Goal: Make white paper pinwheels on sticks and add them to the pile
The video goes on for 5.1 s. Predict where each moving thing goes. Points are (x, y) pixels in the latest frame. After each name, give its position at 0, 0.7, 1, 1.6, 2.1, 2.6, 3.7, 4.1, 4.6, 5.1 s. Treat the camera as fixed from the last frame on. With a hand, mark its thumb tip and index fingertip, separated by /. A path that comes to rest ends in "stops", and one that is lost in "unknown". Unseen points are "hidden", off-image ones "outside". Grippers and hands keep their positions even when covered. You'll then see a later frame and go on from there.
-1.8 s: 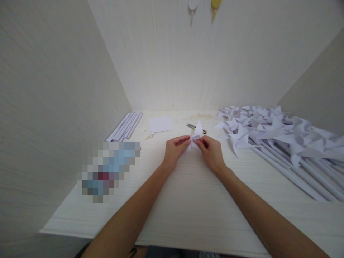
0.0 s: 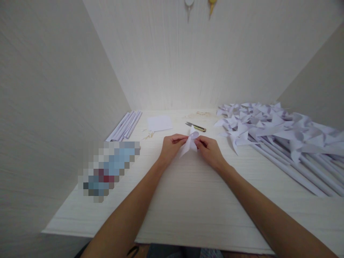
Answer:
right hand: (195, 141)/(196, 148) (192, 140)/(195, 149) (192, 140)/(194, 148) (191, 141)/(195, 149) (192, 141)/(193, 149) (191, 141)/(190, 147) (192, 144)/(189, 146) (195, 142)/(191, 143) (194, 144)/(195, 146) (195, 145)/(195, 146)

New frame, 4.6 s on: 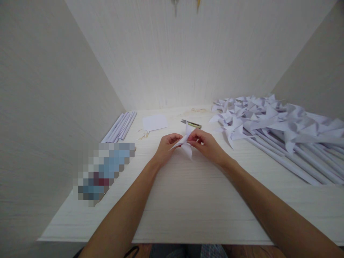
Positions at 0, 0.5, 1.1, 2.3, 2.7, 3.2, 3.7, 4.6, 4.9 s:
right hand: (189, 141)/(190, 143) (190, 143)/(190, 144) (190, 143)/(189, 144) (190, 142)/(191, 143) (191, 141)/(191, 143) (191, 137)/(191, 138) (188, 143)/(187, 144) stops

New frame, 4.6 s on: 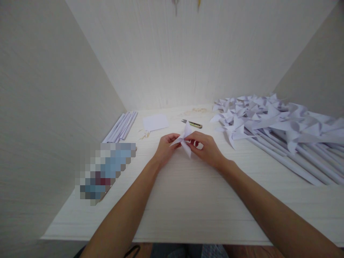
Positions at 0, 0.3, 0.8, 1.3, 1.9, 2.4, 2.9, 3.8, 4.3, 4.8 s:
white paper pinwheel head: (184, 138) (185, 139) (188, 140) (184, 137) (182, 134) (186, 138) (189, 137) (189, 137) (189, 137) (190, 134)
left hand: (186, 139)/(184, 140) (185, 140)/(184, 140) (188, 141)/(186, 140) (186, 141)/(183, 139) (181, 136)/(179, 135) (187, 141)/(185, 138) (189, 146)/(187, 138) (191, 142)/(187, 140) stops
right hand: (188, 143)/(183, 143) (188, 141)/(186, 143) (189, 141)/(189, 145) (186, 139)/(190, 145) (187, 137)/(186, 135) (188, 138)/(188, 133) (191, 136)/(192, 132) (189, 136)/(193, 132) (189, 135)/(192, 131) (191, 134)/(194, 128)

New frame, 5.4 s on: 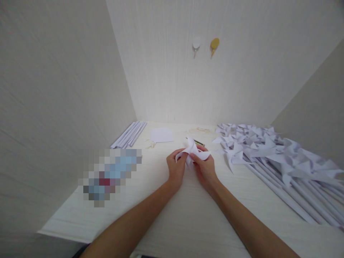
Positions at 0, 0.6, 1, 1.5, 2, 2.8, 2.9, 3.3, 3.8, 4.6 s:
white paper pinwheel head: (192, 150) (196, 150) (205, 149) (201, 150) (201, 149) (206, 150) (206, 151) (204, 150) (202, 150) (200, 150)
rolled white paper stick: hidden hidden hidden hidden (139, 130) (179, 179) (179, 179) stops
left hand: (187, 152)/(188, 151) (192, 155)/(189, 148) (167, 141)/(170, 137) (147, 129)/(142, 130) (151, 121)/(150, 121) (189, 155)/(190, 159) (190, 156)/(191, 160) (195, 159)/(192, 164) stops
right hand: (191, 153)/(197, 145) (194, 152)/(201, 147) (204, 149)/(208, 146) (201, 150)/(204, 145) (202, 150)/(203, 147) (206, 148)/(208, 148) (204, 149)/(207, 148) (202, 151)/(205, 149) stops

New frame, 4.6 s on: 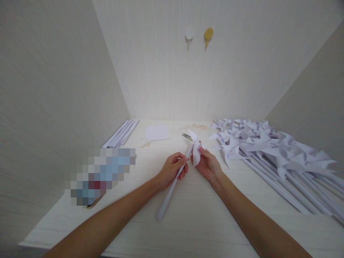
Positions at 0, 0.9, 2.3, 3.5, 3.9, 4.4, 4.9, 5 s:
white paper pinwheel head: (196, 147) (195, 147) (191, 145) (223, 139) (279, 156) stops
rolled white paper stick: (175, 180) (175, 180) (176, 181) (239, 172) (305, 193) (305, 195) stops
left hand: (190, 157)/(186, 162) (191, 157)/(186, 162) (188, 154)/(188, 160) (182, 151)/(181, 148) (181, 152)/(181, 149) (182, 153)/(182, 150) (183, 153)/(182, 150) (185, 154)/(183, 152)
right hand: (197, 146)/(199, 144) (195, 146)/(196, 146) (202, 143)/(193, 146) (243, 182)/(249, 183) (317, 207)/(315, 203) (317, 209)/(313, 204) (327, 206)/(328, 203) (317, 203)/(318, 205)

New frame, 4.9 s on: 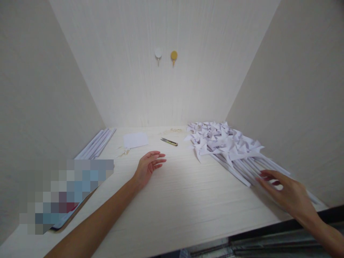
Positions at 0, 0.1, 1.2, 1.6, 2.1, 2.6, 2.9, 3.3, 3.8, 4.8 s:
square white paper sheet: (135, 140) (135, 140) (135, 140) (135, 140) (137, 139) (145, 134) (154, 166) (157, 168) (158, 158) (159, 152)
left hand: (160, 156)/(160, 154) (161, 156)/(160, 155) (164, 154)/(161, 161) (148, 144)/(147, 140) (143, 141)/(141, 144) (139, 126)/(140, 132) (150, 153)/(149, 159) (149, 161)/(153, 156) (148, 167)/(150, 161) (147, 156)/(147, 162)
right hand: (257, 177)/(259, 175) (250, 176)/(253, 177) (168, 148)/(171, 153) (168, 148)/(171, 153) (167, 149)/(170, 154) (172, 144)/(172, 145) (174, 161)/(169, 146) (173, 167)/(172, 165) (175, 159)/(174, 160) (173, 155)/(174, 159)

